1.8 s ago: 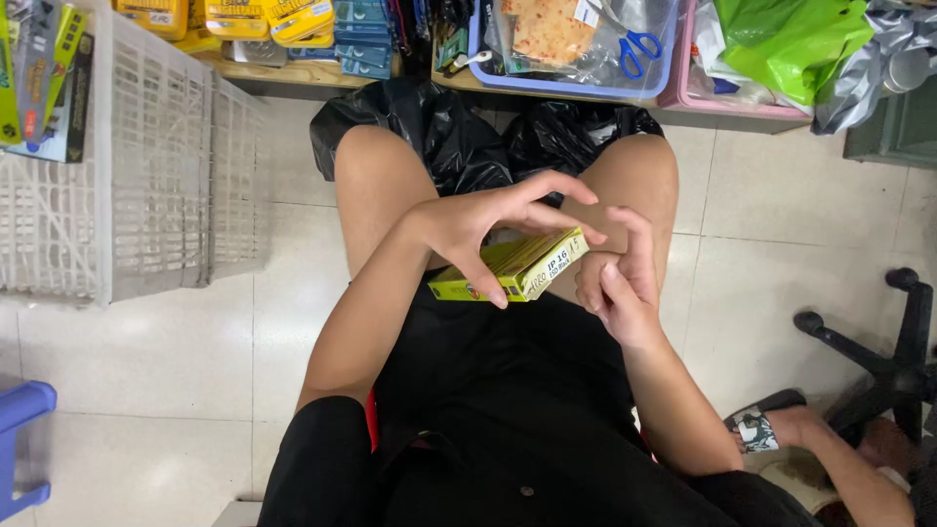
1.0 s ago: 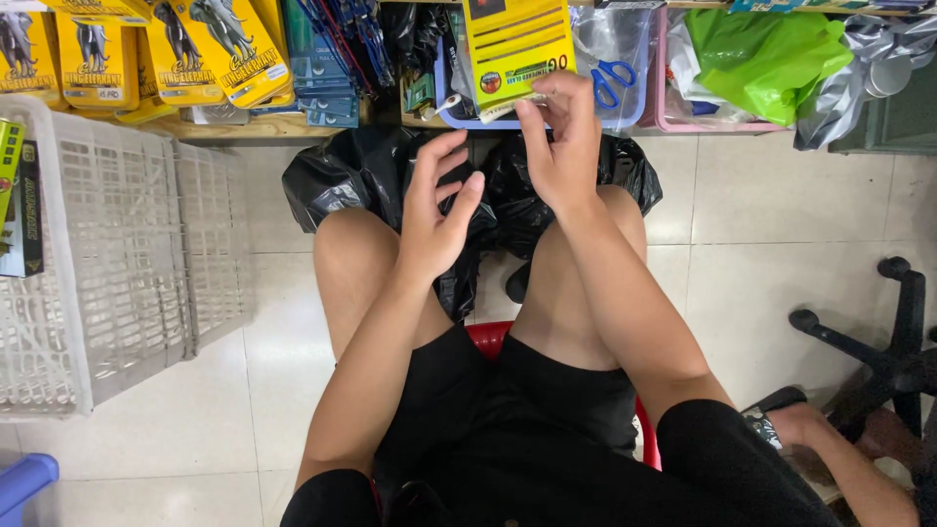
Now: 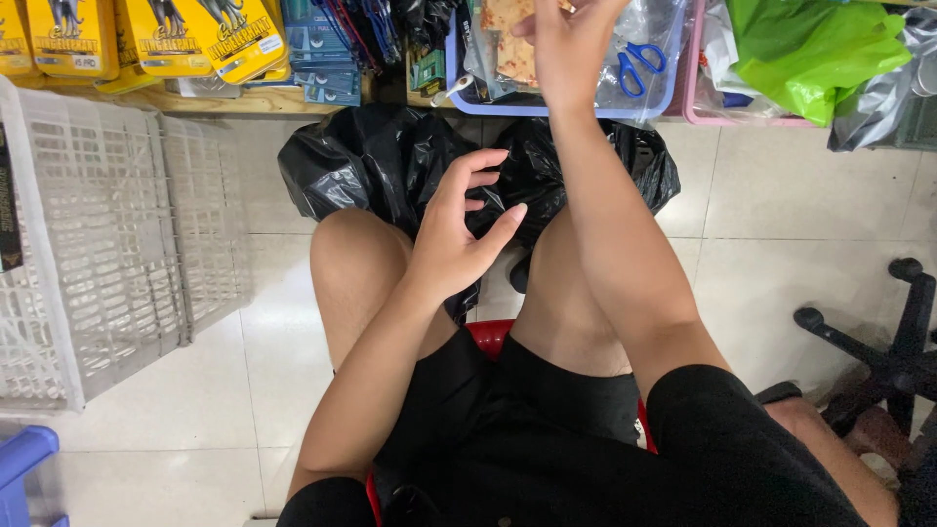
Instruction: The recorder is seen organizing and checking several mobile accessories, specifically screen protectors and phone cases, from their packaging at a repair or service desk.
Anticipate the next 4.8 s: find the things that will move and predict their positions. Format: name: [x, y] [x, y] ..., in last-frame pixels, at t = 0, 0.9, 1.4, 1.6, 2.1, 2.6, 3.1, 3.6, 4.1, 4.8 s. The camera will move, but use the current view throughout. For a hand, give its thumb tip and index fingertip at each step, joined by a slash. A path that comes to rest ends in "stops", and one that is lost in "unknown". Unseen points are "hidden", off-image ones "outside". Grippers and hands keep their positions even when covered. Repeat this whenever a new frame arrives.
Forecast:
yellow-green tempered glass box: hidden hidden hidden hidden outside [409, 510] [511, 508] outside outside [546, 520]
left hand: [521, 211]/[500, 150] [390, 200]/[368, 161] unknown
right hand: outside [430, 148]/[422, 96] [310, 380]/[282, 372] [304, 380]/[279, 370] [311, 375]/[292, 369] [530, 386]/[528, 333] [585, 503]/[615, 471] outside outside [632, 395]/[571, 388]

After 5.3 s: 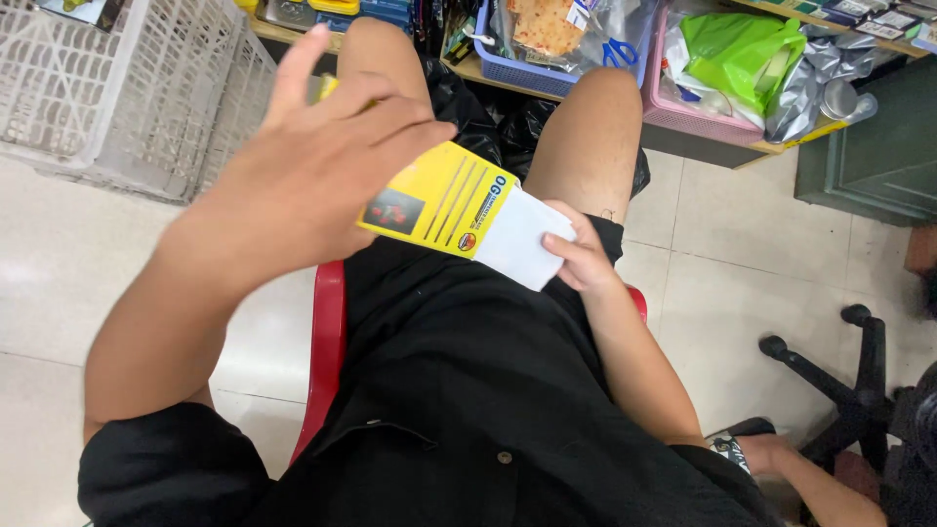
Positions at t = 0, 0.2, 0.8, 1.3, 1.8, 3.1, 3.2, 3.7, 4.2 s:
yellow-green tempered glass box: [417, 190] [352, 213] [396, 248] [383, 263] [329, 348] stops
stack of white sleeved screen protectors: [520, 239] [564, 229] [558, 295] [599, 365] stops
white translucent sleeve: hidden hidden hidden [598, 277] [510, 313] [534, 264] [538, 258] [492, 221] [475, 220]
screen protector with pale film backing: hidden hidden hidden hidden hidden [547, 303] [544, 298] [487, 215] [470, 217]
left hand: [384, 207]/[442, 130] [321, 255]/[330, 144] [393, 303]/[382, 205] [419, 286]/[418, 220] [521, 374]/[591, 295] [521, 285]/[588, 285] [527, 284]/[583, 281] [434, 161]/[523, 168] [408, 167]/[515, 153]
right hand: [550, 234]/[535, 207] [613, 236]/[602, 204] [590, 285]/[611, 243] [636, 272]/[656, 242] [580, 285]/[612, 264] [601, 237]/[606, 238] [604, 238]/[609, 233] [506, 346]/[511, 275] [454, 378]/[437, 330]

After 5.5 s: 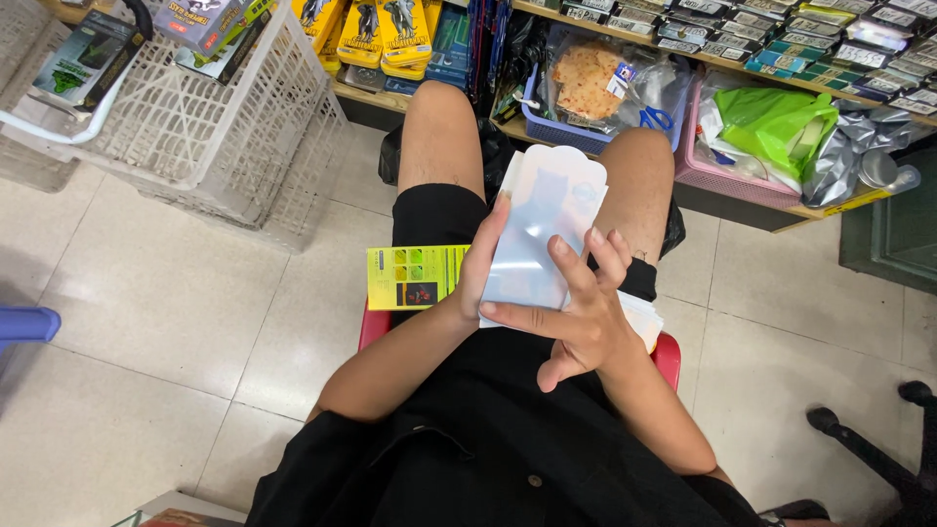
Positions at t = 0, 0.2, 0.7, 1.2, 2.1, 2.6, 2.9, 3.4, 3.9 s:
white translucent sleeve: [527, 231] [530, 219] [588, 261] [540, 286] [527, 267] [537, 267] [551, 265] [550, 257] [584, 249]
screen protector with pale film backing: [539, 231] [553, 251] [590, 305] [578, 272] [684, 276] [647, 251] [617, 248] [560, 256] hidden
left hand: [497, 198]/[567, 198] [514, 211]/[578, 210] [576, 253]/[618, 297] [571, 277]/[596, 258] [557, 268]/[557, 244] [558, 267]/[558, 249] [561, 267]/[560, 249] [550, 254]/[554, 239] [542, 273]/[538, 240]
right hand: [545, 396]/[495, 306] [566, 365]/[521, 270] [686, 263]/[632, 179] [628, 276]/[635, 267] [791, 287]/[807, 283] [733, 247]/[759, 242] [679, 244]/[732, 230] [571, 279]/[588, 250] [597, 264]/[607, 254]

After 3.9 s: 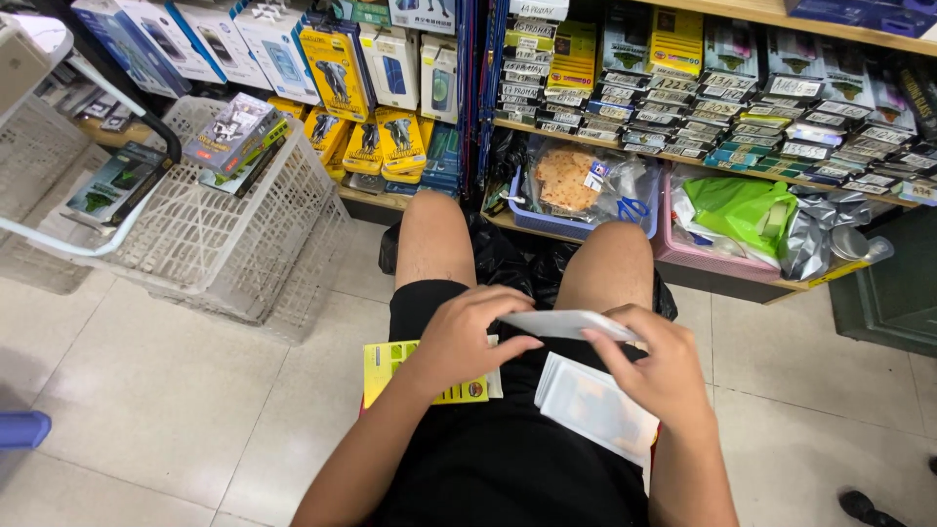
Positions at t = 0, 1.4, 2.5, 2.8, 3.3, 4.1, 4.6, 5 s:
yellow-green tempered glass box: [410, 373] [481, 329] [471, 355] [477, 353] [462, 382] stops
white translucent sleeve: [571, 325] [550, 337] hidden hidden hidden hidden hidden hidden
white translucent sleeve: hidden hidden [612, 390] [641, 373] [578, 381] [556, 393] [537, 345] [588, 392]
screen protector with yellow tiger card: hidden hidden hidden hidden hidden hidden [687, 395] [603, 421]
left hand: [534, 347]/[530, 317] [503, 365]/[488, 281] [502, 398]/[514, 307] [518, 381]/[512, 309] [577, 431]/[605, 402] [561, 441]/[585, 390] [539, 374]/[561, 339] [583, 422]/[624, 402]
right hand: [584, 338]/[592, 329] [574, 353]/[588, 340] [635, 416]/[657, 364] [678, 378]/[695, 351] [620, 375]/[632, 360] [600, 401]/[594, 391] [770, 414]/[741, 390] [671, 377]/[651, 366]

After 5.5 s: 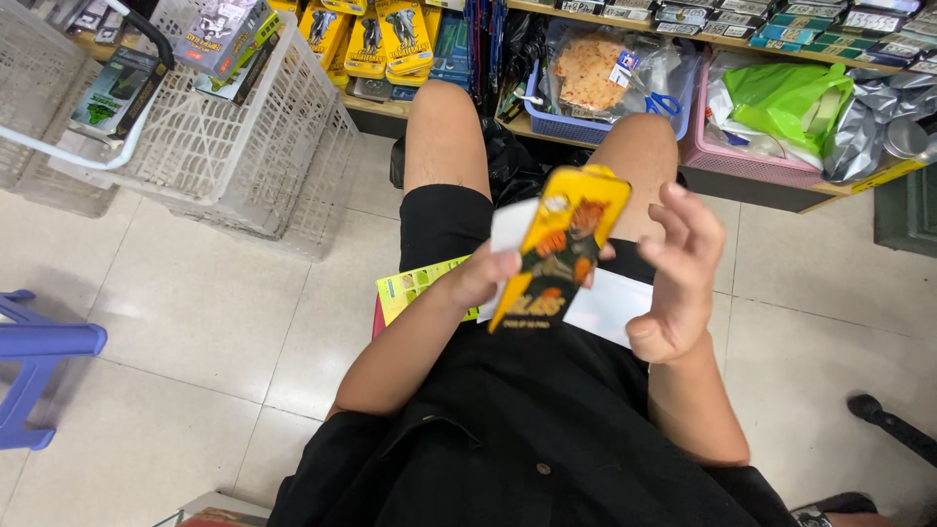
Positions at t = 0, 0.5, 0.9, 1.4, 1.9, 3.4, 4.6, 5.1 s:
yellow-green tempered glass box: [423, 291] [423, 291] [423, 291] [423, 291] [423, 291] [423, 291] [443, 278] [448, 268]
white translucent sleeve: [509, 242] [494, 183] [505, 187] [529, 202] [576, 231] [543, 244] [615, 248] [553, 283]
screen protector with yellow tiger card: [558, 250] [536, 210] [545, 212] [560, 234] [599, 264] [693, 250] hidden hidden
left hand: [515, 257]/[590, 228] [492, 189]/[570, 171] [504, 199]/[559, 193] [524, 209]/[579, 213] [568, 241]/[619, 265] [550, 246]/[552, 228] [491, 314]/[488, 257] [487, 298]/[475, 228]
right hand: [631, 319]/[633, 239] [495, 354]/[480, 297] [530, 357]/[493, 277] [580, 319]/[532, 232] [686, 239]/[637, 161] [747, 251]/[788, 251] [645, 257]/[658, 253] [588, 310]/[603, 303]

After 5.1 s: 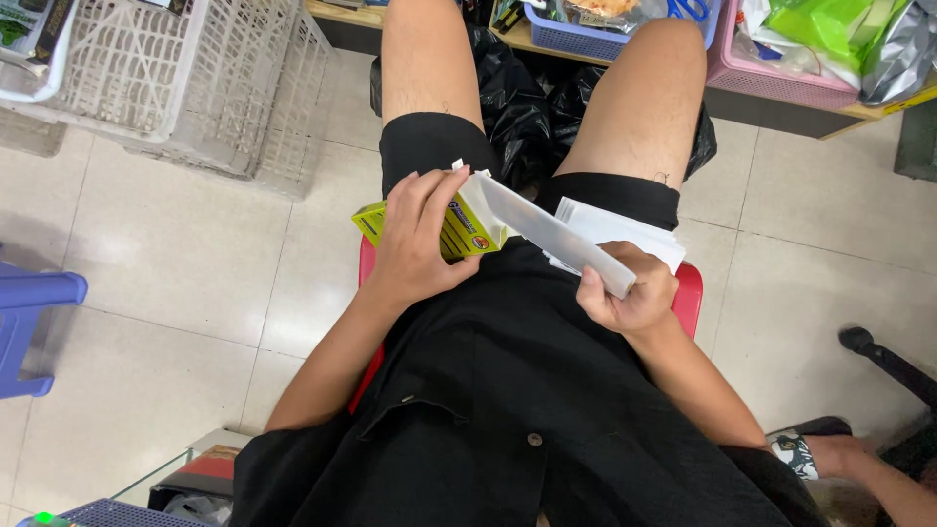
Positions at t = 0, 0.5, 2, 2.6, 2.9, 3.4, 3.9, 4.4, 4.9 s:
yellow-green tempered glass box: [433, 224] [440, 234] [409, 264] stops
white translucent sleeve: [550, 234] [557, 267] hidden hidden hidden hidden hidden hidden hidden
white translucent sleeve: hidden hidden [621, 276] [608, 285] [601, 224] [592, 235] [486, 159] [491, 112] [518, 131]
screen protector with pale film backing: hidden hidden hidden hidden [804, 243] [630, 261] [531, 167] [537, 143] [558, 177]
left hand: [478, 251]/[464, 173] [488, 259]/[477, 216] [613, 322]/[663, 264] [612, 316]/[635, 268] [580, 270]/[614, 231] [576, 289]/[620, 252] [461, 206]/[583, 179] [482, 134]/[580, 111] [511, 149]/[580, 185]
right hand: [588, 263]/[605, 256] [600, 284]/[630, 272] [715, 246]/[720, 239] [670, 275]/[679, 259] [887, 246]/[917, 234] [691, 213]/[709, 179] [630, 298]/[646, 177] [493, 314]/[479, 246] [613, 246]/[545, 151]

